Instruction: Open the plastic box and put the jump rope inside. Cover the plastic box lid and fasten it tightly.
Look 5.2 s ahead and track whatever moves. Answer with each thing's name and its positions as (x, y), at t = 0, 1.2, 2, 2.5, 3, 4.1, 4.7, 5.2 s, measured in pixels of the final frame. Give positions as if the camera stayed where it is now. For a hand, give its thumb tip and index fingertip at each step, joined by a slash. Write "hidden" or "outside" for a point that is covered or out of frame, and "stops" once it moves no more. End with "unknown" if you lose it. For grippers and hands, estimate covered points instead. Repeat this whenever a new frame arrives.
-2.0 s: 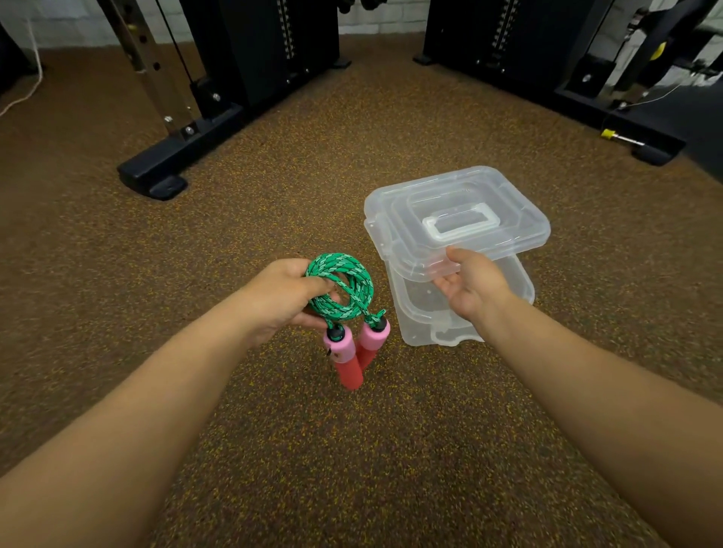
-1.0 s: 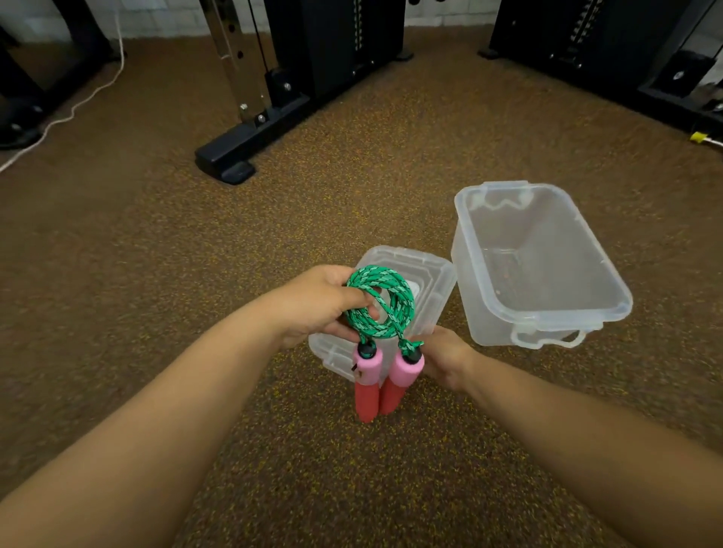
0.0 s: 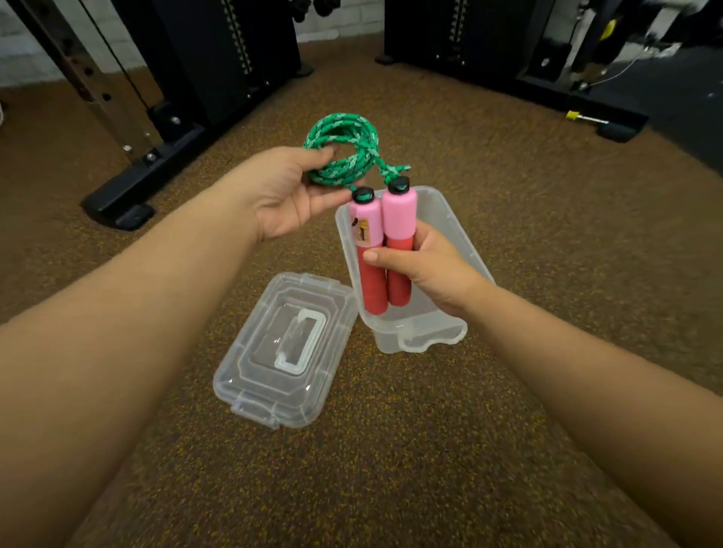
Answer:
clear plastic lid with white handle: (287, 347) (287, 347) (287, 347) (287, 347) (293, 346) (332, 250) (409, 254) (413, 257)
green jump rope with pink and red handles: (371, 206) (410, 278) (397, 280) stops
left hand: (335, 156)/(350, 152) (401, 252)/(400, 248) (361, 232)/(371, 210) (258, 324)/(265, 304) (255, 371)/(234, 345) (307, 306)/(303, 300) (367, 271)/(365, 274) (374, 286)/(364, 288)
right hand: (368, 259)/(367, 236) (422, 287)/(427, 259) (403, 251)/(399, 228) (281, 348)/(259, 319) (309, 395)/(330, 350) (402, 254)/(394, 212) (474, 255)/(471, 226) (480, 267)/(465, 239)

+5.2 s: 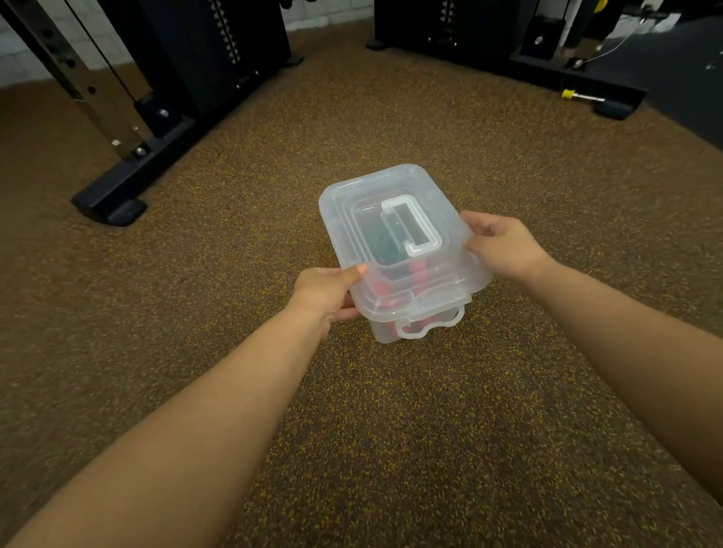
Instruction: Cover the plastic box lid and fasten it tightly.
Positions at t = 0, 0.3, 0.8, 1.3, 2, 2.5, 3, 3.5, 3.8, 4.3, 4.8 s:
left hand: (366, 269)/(356, 272) (366, 269)/(356, 273) (358, 265)/(357, 275) (353, 261)/(340, 241) (451, 352)/(437, 244) (441, 327)/(439, 243) (441, 309)/(436, 246) (365, 230)/(361, 204) (354, 186)/(344, 174) (357, 178)/(360, 201) (366, 183)/(360, 176)
right hand: (472, 246)/(457, 219) (472, 251)/(454, 240) (466, 253)/(468, 254) (463, 253)/(463, 253) (466, 256)/(444, 283) (445, 304)/(475, 225) (442, 299)/(423, 243) (374, 245)/(371, 213) (373, 249)/(365, 222) stops

